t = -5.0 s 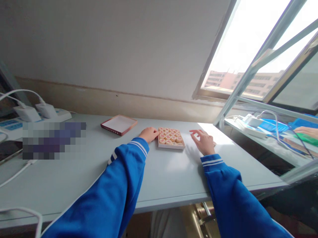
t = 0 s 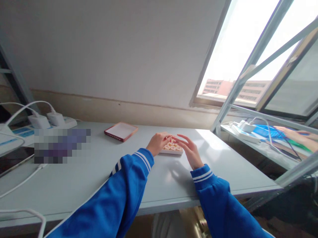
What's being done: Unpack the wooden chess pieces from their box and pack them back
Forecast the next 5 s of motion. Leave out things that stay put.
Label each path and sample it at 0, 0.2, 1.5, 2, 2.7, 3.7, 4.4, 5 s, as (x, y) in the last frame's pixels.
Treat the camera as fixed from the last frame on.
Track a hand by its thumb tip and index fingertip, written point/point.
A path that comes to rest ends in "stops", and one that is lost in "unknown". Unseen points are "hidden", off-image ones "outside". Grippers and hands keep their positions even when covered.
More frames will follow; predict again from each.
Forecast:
red and yellow box lid: (121, 132) (121, 132) (121, 132) (121, 132) (121, 132) hidden (189, 134) (178, 137)
left hand: (173, 137)/(175, 138) (169, 138)/(171, 140) (173, 139)/(177, 138) (165, 134)/(166, 138) (152, 122)/(150, 129) unknown
right hand: (179, 141)/(177, 135) (176, 142)/(174, 133) (177, 143)/(172, 139) (178, 145)/(173, 135) (198, 140)/(196, 130) (196, 141)/(196, 142) (202, 127)/(187, 129) (183, 129)/(179, 127)

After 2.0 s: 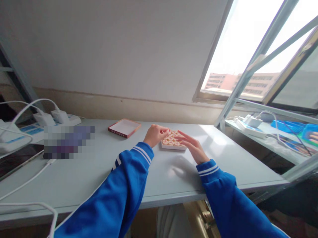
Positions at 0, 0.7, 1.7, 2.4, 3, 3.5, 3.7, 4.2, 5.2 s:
red and yellow box lid: (124, 128) (124, 128) hidden (194, 129) (182, 133) (175, 139) stops
left hand: (169, 130)/(170, 134) (155, 118)/(153, 125) unknown
right hand: (182, 140)/(177, 130) (203, 135)/(200, 125) (200, 136)/(200, 137) (206, 122)/(191, 125) (187, 125)/(182, 122) (180, 132)/(178, 127) (180, 133)/(178, 128) (182, 130)/(183, 128) (185, 131)/(183, 131)

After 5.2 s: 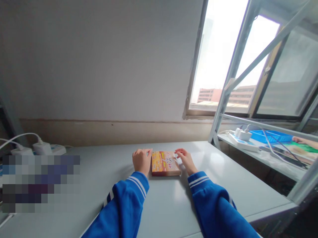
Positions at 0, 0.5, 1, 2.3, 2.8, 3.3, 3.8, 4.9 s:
red and yellow box lid: (165, 163) (166, 164) (168, 154) (110, 156) stops
left hand: (151, 149)/(151, 151) (157, 152)/(154, 145) unknown
right hand: (177, 152)/(176, 152) (168, 155)/(168, 148) (178, 148)/(179, 134) (171, 155)/(170, 153) (178, 151)/(179, 151) (173, 159)/(173, 157) (171, 160)/(171, 157) (170, 163)/(171, 161)

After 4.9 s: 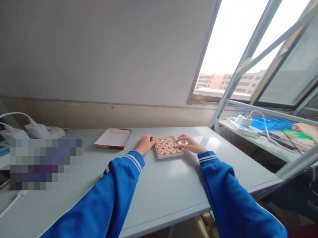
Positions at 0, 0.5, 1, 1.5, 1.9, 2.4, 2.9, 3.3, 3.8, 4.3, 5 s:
round wooden chess piece: (179, 151) (179, 151) (179, 151) (187, 147) (190, 146) (193, 145) (195, 145) (198, 144) hidden hidden hidden
round wooden chess piece: (176, 145) (188, 144) (188, 142) (188, 142) (188, 142) hidden hidden hidden hidden hidden hidden
right hand: (175, 146)/(175, 144) (186, 143)/(190, 142) (180, 145)/(178, 143) (186, 148)/(186, 146) (184, 139)/(186, 135) (188, 138)/(181, 134) (181, 133)/(176, 129) (170, 138)/(166, 137) (183, 136)/(180, 131) (177, 139)/(178, 137) (170, 146)/(168, 144)

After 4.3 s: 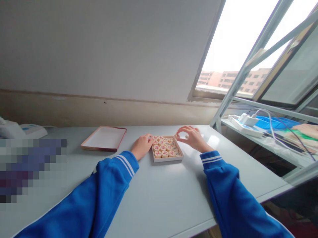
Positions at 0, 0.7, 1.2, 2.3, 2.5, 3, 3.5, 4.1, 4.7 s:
round wooden chess piece: hidden (169, 147) (193, 142) hidden hidden hidden hidden hidden hidden
right hand: (178, 139)/(178, 137) (170, 149)/(168, 146) (194, 144)/(191, 140) (195, 145)/(195, 144) (181, 142)/(176, 137) (165, 139)/(161, 137) (183, 134)/(181, 132) (176, 139)/(177, 136) (170, 151)/(164, 146)

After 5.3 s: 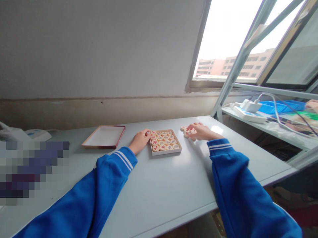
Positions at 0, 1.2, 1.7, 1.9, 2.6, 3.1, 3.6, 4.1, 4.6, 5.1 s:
round wooden chess piece: hidden hidden hidden hidden hidden hidden hidden hidden (153, 138) (180, 133)
right hand: (186, 135)/(187, 133) (185, 140)/(184, 138) (190, 141)/(189, 137) (191, 140)/(190, 136) (179, 131)/(173, 125) (157, 133)/(154, 131) (179, 129)/(174, 126) (158, 139)/(150, 135) (159, 140)/(154, 137) (181, 131)/(180, 131)

